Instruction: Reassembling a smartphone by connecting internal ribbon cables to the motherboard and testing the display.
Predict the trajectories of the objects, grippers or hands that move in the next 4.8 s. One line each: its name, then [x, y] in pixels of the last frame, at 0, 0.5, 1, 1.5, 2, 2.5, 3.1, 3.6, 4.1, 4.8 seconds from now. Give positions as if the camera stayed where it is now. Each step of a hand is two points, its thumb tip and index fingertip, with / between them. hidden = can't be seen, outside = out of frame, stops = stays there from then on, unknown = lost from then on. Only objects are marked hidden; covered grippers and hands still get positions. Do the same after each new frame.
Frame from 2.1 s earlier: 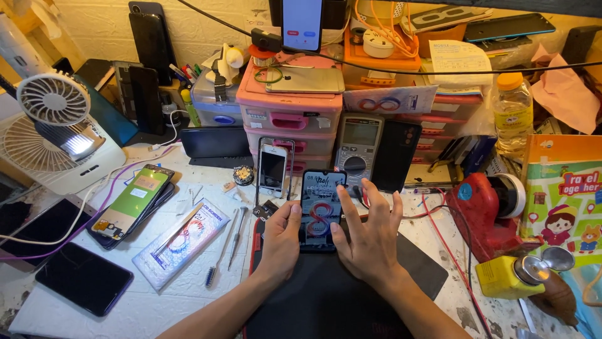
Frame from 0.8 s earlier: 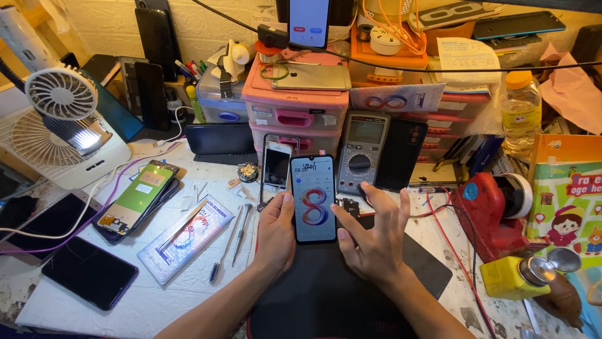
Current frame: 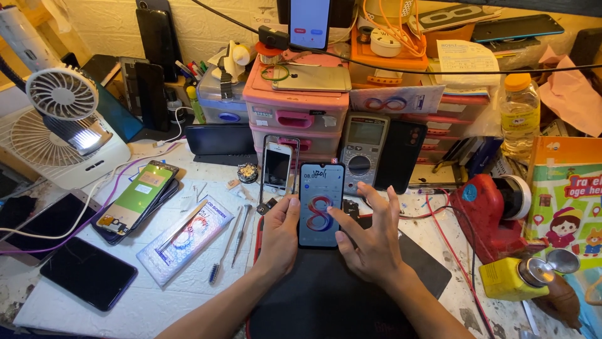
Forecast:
right hand: [339, 230]/[333, 211] [340, 241]/[331, 222] [343, 229]/[339, 202] [349, 221]/[345, 193] [333, 223]/[324, 202] [330, 221]/[326, 204] [328, 221]/[326, 207] [336, 220]/[325, 206] [327, 226]/[326, 207] [332, 224]/[326, 211]

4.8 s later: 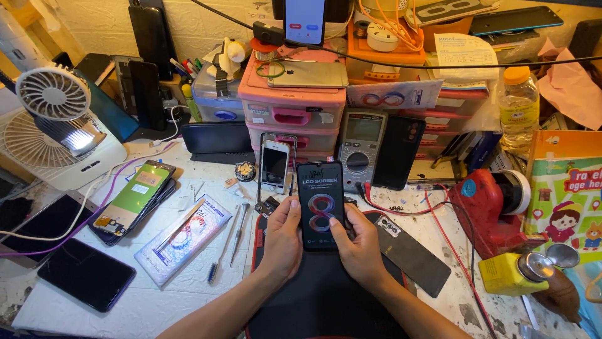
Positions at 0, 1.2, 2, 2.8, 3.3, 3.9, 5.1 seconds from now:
black smartphone with printed LCD screen film: [321, 206] [321, 206] [321, 207] [321, 207] [322, 207] [328, 213] [312, 198]
left hand: [296, 202]/[312, 195] [297, 202]/[313, 197] [297, 202]/[314, 198] [295, 202]/[311, 194] [296, 202]/[315, 194] [303, 205]/[321, 200] [284, 194]/[300, 183]
right hand: [330, 221]/[324, 208] [327, 222]/[323, 209] [327, 224]/[323, 210] [341, 216]/[323, 212] [336, 225]/[328, 206] [353, 210]/[354, 186] [342, 230]/[331, 213]

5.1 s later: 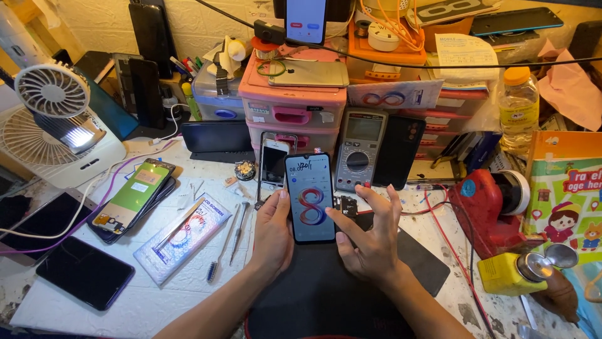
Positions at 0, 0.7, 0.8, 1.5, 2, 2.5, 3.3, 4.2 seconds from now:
black smartphone with printed LCD screen film: [311, 198] [322, 207] stops
left hand: [284, 194]/[300, 183] [297, 201]/[313, 194] stops
right hand: [342, 231]/[331, 213] [335, 218]/[327, 204] [336, 217]/[327, 205] [330, 220]/[326, 203] [328, 222]/[326, 205] [326, 223]/[325, 205] stops

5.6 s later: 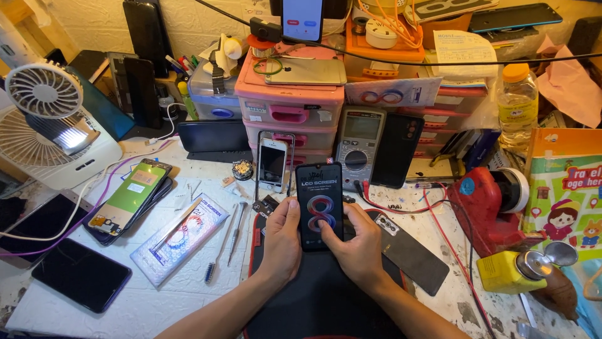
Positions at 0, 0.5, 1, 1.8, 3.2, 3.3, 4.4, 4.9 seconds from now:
left hand: [295, 202]/[312, 197] [295, 203]/[313, 198] [295, 202]/[312, 196] [293, 200]/[307, 190] [294, 201]/[307, 203] [294, 201]/[307, 203] [288, 196]/[300, 184] [296, 202]/[310, 192]
right hand: [319, 223]/[325, 206] [320, 223]/[325, 206] [320, 224]/[326, 208] [318, 223]/[324, 205] [318, 223]/[324, 206] [318, 223]/[324, 206] [325, 227]/[321, 205] [353, 208]/[337, 206]

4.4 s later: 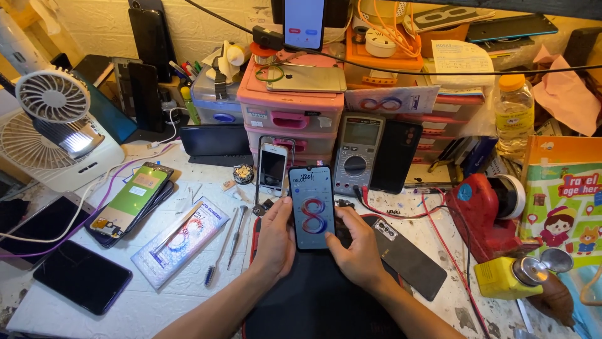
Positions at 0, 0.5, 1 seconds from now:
left hand: [288, 200]/[300, 189] [296, 206]/[310, 197] [317, 214]/[311, 192]
right hand: [325, 231]/[321, 209] [353, 213]/[337, 211] [335, 222]/[325, 207]

